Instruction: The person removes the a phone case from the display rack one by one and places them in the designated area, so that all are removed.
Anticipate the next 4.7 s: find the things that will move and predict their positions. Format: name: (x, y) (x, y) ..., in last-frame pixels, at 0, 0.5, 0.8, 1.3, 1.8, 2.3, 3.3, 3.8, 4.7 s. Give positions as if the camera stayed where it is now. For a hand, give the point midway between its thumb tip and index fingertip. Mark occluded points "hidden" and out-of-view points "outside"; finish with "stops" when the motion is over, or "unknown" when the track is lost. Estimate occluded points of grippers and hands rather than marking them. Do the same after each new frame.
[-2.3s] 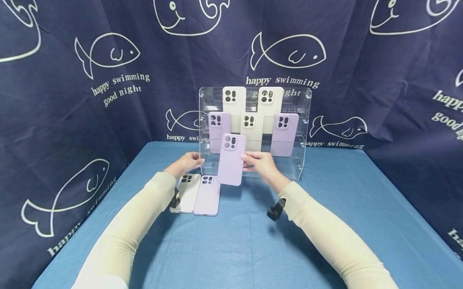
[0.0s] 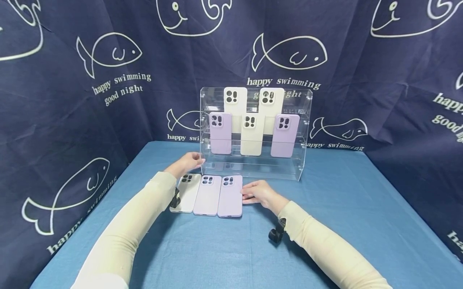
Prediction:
right hand: (245, 191) (244, 193) (242, 193) (242, 193) (241, 192) (246, 186) (258, 170) (272, 156) (300, 133)

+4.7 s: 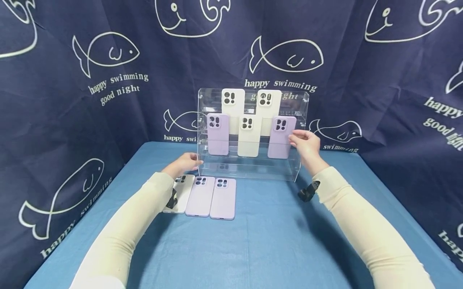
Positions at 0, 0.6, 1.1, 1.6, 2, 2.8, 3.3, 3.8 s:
purple phone case: (281, 137) (282, 138) (281, 137) (280, 137) (281, 136) (279, 123) (279, 120) (273, 135)
right hand: (296, 134) (298, 132) (296, 133) (297, 132) (296, 131) (295, 119) (295, 116) (290, 129)

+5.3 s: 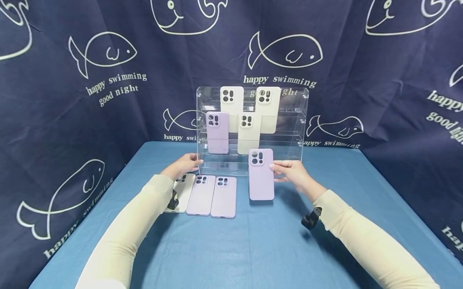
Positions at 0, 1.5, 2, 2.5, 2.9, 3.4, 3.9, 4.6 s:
purple phone case: (261, 174) (251, 195) (248, 196) stops
right hand: (276, 165) (264, 187) (262, 189) (261, 190) (260, 189) (260, 190) (261, 189) (262, 183)

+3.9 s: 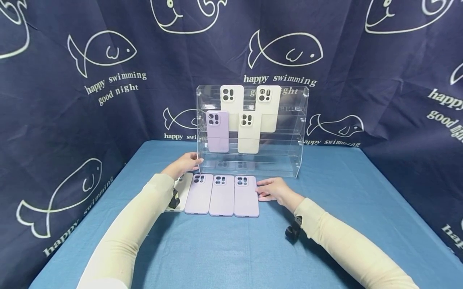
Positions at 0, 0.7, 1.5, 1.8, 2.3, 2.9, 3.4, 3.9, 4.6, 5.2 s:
right hand: (261, 188) (262, 182) (268, 169) (270, 162) (272, 152) (271, 136) (268, 123) (266, 122) (263, 129) (264, 126)

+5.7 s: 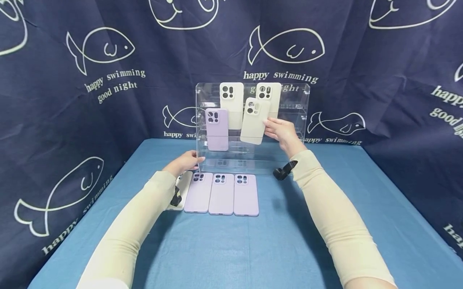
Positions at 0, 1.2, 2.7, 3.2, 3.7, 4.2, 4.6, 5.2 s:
white phone case: (255, 121) (271, 119) (274, 153) (276, 164) (275, 176) (273, 185) (272, 191) (270, 194)
right hand: (270, 119) (288, 116) (291, 149) (292, 160) (289, 171) (286, 180) (284, 185) (283, 189)

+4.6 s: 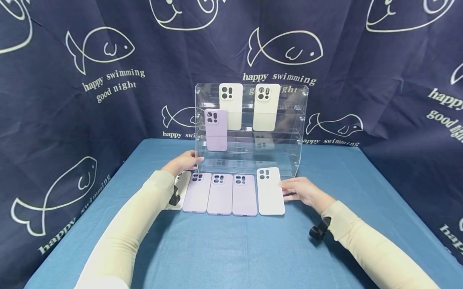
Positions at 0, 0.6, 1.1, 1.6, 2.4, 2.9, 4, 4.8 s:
right hand: (283, 185) (282, 190) (281, 191) (280, 191) (279, 192) (279, 191) (277, 171) (268, 158)

